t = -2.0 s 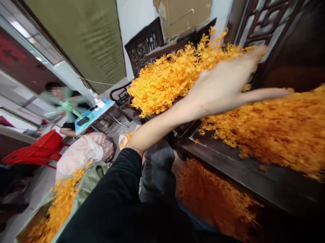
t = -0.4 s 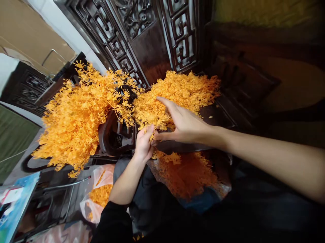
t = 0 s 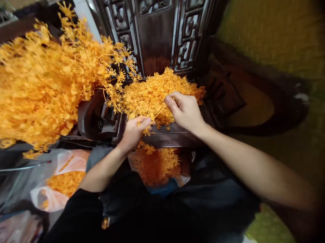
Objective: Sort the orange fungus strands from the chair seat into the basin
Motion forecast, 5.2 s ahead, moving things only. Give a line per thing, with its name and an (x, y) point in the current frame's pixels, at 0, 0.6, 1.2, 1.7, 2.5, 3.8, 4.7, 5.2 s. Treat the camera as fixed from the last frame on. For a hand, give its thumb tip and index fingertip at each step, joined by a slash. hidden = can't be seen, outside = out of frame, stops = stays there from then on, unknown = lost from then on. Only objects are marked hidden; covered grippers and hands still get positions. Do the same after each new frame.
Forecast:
orange branching sprig: (151, 122) (138, 129) (151, 129) (154, 134) (147, 140) (155, 131) (160, 138) (166, 138)
left hand: (153, 117)/(153, 124) (140, 120)/(140, 128) (156, 130)/(151, 138) (159, 136)/(152, 142) (153, 130)/(149, 140) (157, 132)/(152, 141) (158, 142)/(147, 150) (164, 145)/(152, 150)
right hand: (164, 97)/(165, 106) (191, 78)/(190, 85) (157, 132)/(152, 112) (158, 143)/(161, 130) (190, 81)/(200, 90) (156, 108)/(166, 114) (185, 78)/(193, 88) (180, 85)/(189, 96)

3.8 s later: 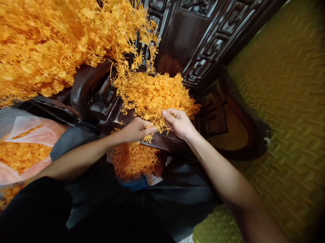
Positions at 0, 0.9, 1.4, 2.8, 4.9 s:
orange branching sprig: (155, 127) (157, 135) (162, 137) (162, 140) (147, 149)
left hand: (157, 129)/(149, 136) (153, 139)/(141, 142) (157, 143)/(145, 144) (160, 141)/(151, 144) (140, 145)/(137, 148)
right hand: (167, 105)/(170, 115) (206, 89)/(204, 101) (198, 93)/(197, 106) (202, 97)/(202, 106) unknown

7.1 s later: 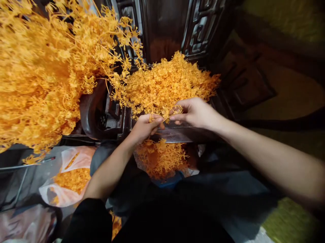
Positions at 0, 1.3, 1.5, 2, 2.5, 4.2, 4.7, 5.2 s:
orange branching sprig: (164, 117) (167, 125) (150, 121) (160, 132) (168, 128) (174, 141) (172, 137) (163, 136)
left hand: (166, 117)/(164, 122) (165, 115)/(157, 124) (156, 110)/(151, 118) (150, 130)/(163, 113) (168, 126)/(170, 130) (164, 139)/(159, 117) (165, 135)/(160, 143) (156, 129)/(155, 138)
right hand: (165, 119)/(169, 117) (173, 127)/(176, 129) (227, 122)/(227, 122) (165, 136)/(174, 133) (164, 130)/(175, 138) (158, 129)/(167, 132) (161, 135)/(175, 134) (195, 89)/(204, 96)

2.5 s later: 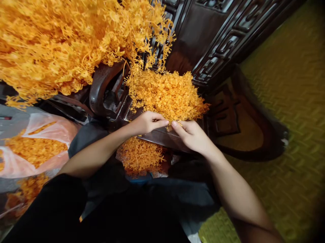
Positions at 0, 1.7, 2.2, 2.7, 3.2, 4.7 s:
orange branching sprig: (169, 126) (169, 138) (169, 135) (162, 131) (164, 124) (145, 114)
left hand: (169, 124)/(169, 128) (161, 134)/(163, 114) (163, 132)/(155, 137) (159, 123)/(154, 131) (159, 123)/(162, 123) (142, 102)/(139, 113)
right hand: (167, 125)/(170, 136) (160, 123)/(165, 129) (163, 128)/(171, 133) (199, 104)/(202, 113) (192, 111)/(188, 110) (158, 111)/(161, 118)

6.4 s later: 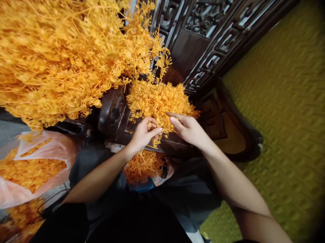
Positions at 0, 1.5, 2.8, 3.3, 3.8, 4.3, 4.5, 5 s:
orange branching sprig: (159, 132) (161, 129) (153, 129) (157, 125) (159, 126) (157, 123) (157, 128) (155, 122)
left hand: (165, 129)/(157, 124) (162, 132)/(164, 132) (163, 122)/(155, 125) (157, 124)/(157, 124) (159, 122)/(150, 130) (157, 122)/(153, 128) (158, 123)/(152, 130) (155, 114)/(156, 117)
right hand: (169, 118)/(164, 117) (167, 130)/(170, 135) (155, 121)/(154, 114) (171, 112)/(168, 115) (155, 115)/(158, 121) (166, 113)/(160, 113) (160, 118)/(161, 121) (165, 117)/(163, 116)

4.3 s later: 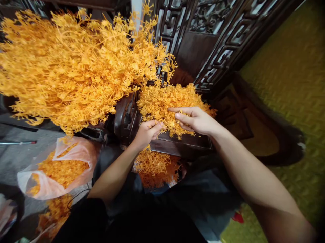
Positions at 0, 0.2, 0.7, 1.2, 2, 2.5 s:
orange branching sprig: (167, 125) (168, 129) (165, 124) (165, 130) (163, 152) (157, 149)
left hand: (166, 123)/(163, 130) (167, 125)/(162, 132) (164, 116)/(165, 119) (170, 120)/(163, 126) (173, 126)/(173, 134) (170, 122)/(171, 128)
right hand: (175, 115)/(170, 115) (170, 120)/(171, 123) (174, 118)/(172, 118) (167, 129)/(171, 136) (191, 86)/(195, 84) unknown

